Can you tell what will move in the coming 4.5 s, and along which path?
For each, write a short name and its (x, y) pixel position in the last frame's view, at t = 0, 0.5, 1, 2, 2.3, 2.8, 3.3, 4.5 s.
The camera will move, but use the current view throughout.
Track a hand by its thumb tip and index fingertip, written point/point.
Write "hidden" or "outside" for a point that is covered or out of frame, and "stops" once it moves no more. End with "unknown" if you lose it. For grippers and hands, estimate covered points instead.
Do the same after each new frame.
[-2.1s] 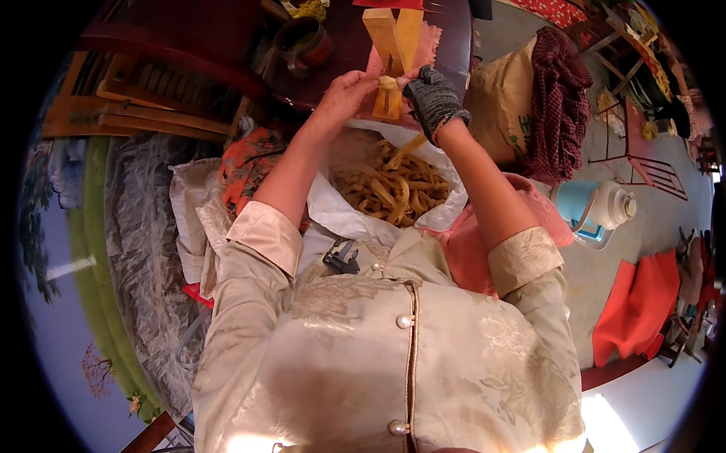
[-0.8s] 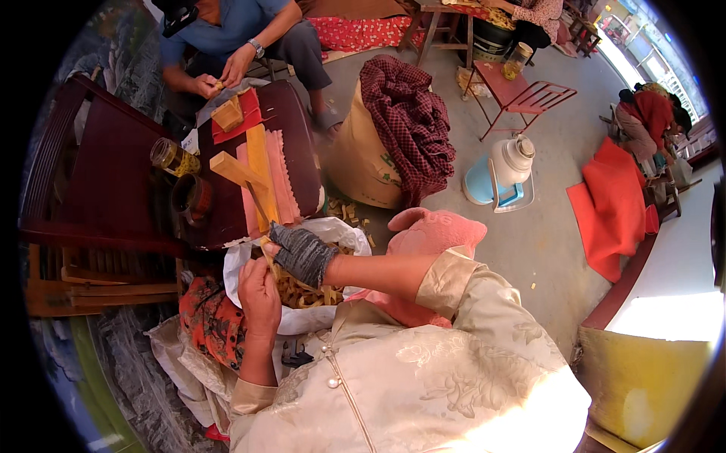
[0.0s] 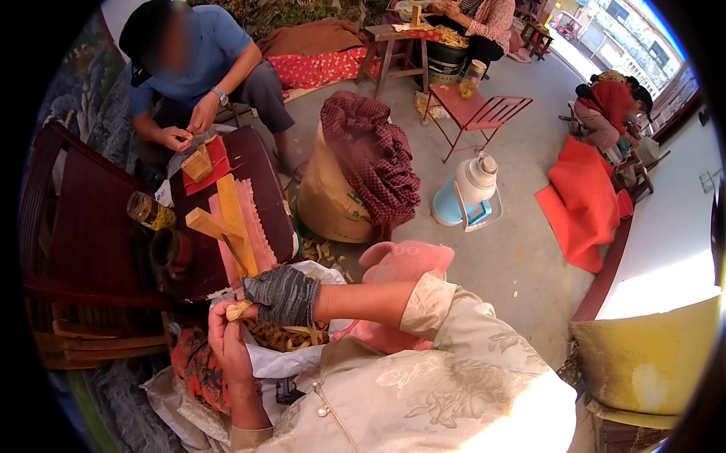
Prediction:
long yellow-brown strip: (237, 309) (231, 300) (253, 308) (243, 288) (239, 259) (250, 254) (257, 317) (242, 299)
left hand: (232, 314)/(235, 305) (233, 313)/(229, 301) (247, 330)/(243, 326) (238, 294)/(242, 288) (226, 267)/(229, 264) (235, 266)/(231, 262) (245, 305)/(270, 298) (238, 306)/(238, 293)
right hand: (245, 314)/(249, 302) (239, 303)/(245, 297) (240, 276)/(253, 272) (254, 286)/(263, 281) (250, 256)/(264, 252) (254, 249)/(262, 240) (262, 324)/(250, 311) (250, 309)/(244, 288)

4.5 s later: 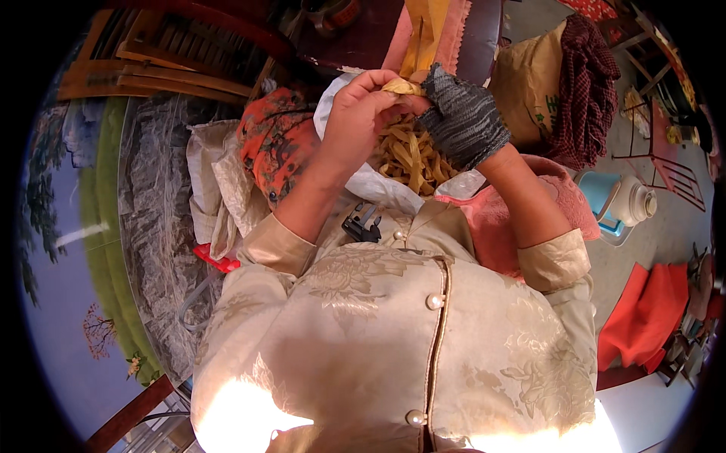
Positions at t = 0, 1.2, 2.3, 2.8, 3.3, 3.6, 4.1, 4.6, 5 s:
long yellow-brown strip: (403, 87) (427, 88) (416, 53) (432, 65) (487, 111) (457, 130) (386, 105) (407, 95) (397, 100)
left hand: (391, 91)/(403, 79) (414, 101)/(402, 103) (399, 49)/(404, 51) (397, 66)/(393, 60) (422, 178)/(417, 176) (414, 135)/(409, 128) (381, 108)/(396, 104) (393, 121)/(401, 121) (386, 96)/(406, 81)
right hand: (406, 103)/(414, 80) (436, 59)/(441, 71) (432, 57)/(444, 64) (435, 66)/(447, 65) (576, 36)/(566, 41) (495, 46)/(479, 50) (382, 142)/(384, 128) (410, 96)/(409, 101) (401, 103)/(402, 103)

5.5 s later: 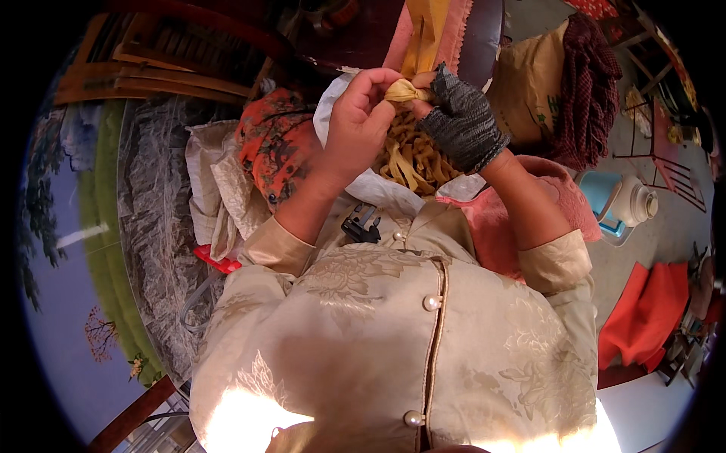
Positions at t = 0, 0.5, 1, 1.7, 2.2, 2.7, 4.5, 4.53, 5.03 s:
long yellow-brown strip: (403, 92) (407, 82) (424, 85) (390, 100) (418, 51) (428, 63) (382, 98) (383, 98) (390, 91)
left hand: (401, 96)/(402, 79) (396, 90)/(411, 92) (394, 91)/(391, 111) (373, 95)/(384, 82) (398, 43)/(406, 44) (398, 57)/(399, 59) (377, 107)/(382, 96) (376, 104)/(380, 93) (381, 95)/(386, 98)
right hand: (411, 105)/(415, 84) (414, 94)/(407, 98) (454, 63)/(449, 75) (393, 111)/(402, 116) (430, 56)/(444, 60) (435, 62)/(445, 60) (392, 111)/(398, 108) (391, 113)/(394, 111) (398, 91)/(395, 109)

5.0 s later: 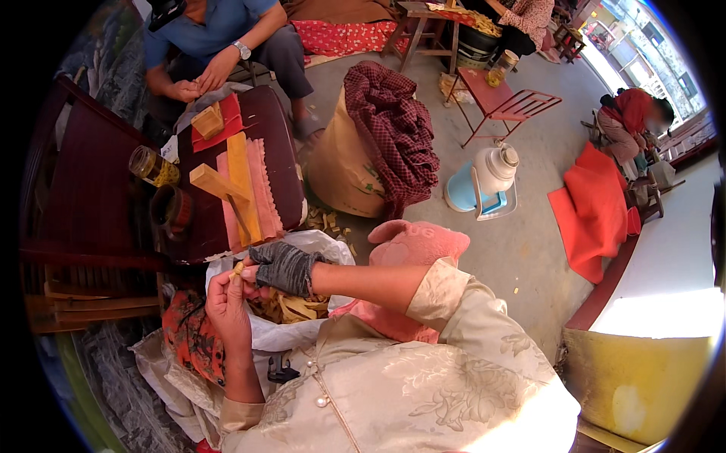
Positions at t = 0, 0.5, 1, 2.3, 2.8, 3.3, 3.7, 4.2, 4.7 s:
long yellow-brown strip: (237, 270) (243, 284) (240, 304) (231, 253) (267, 246) (255, 257) (246, 253) (250, 247) (245, 260)
left hand: (234, 276)/(239, 275) (241, 283)/(237, 265) (233, 293)/(228, 286) (237, 252)/(247, 243) (257, 254)/(255, 239) (255, 254)/(254, 235) (245, 252)/(242, 238) (241, 251)/(237, 237) (232, 254)/(234, 257)
right hand: (240, 269)/(248, 280) (251, 285)/(258, 278) (244, 315)/(255, 304) (263, 277)/(257, 267) (267, 224)/(268, 223) (258, 279)/(261, 243) (260, 266)/(256, 247) (256, 251)/(255, 243) (252, 255)/(250, 262)

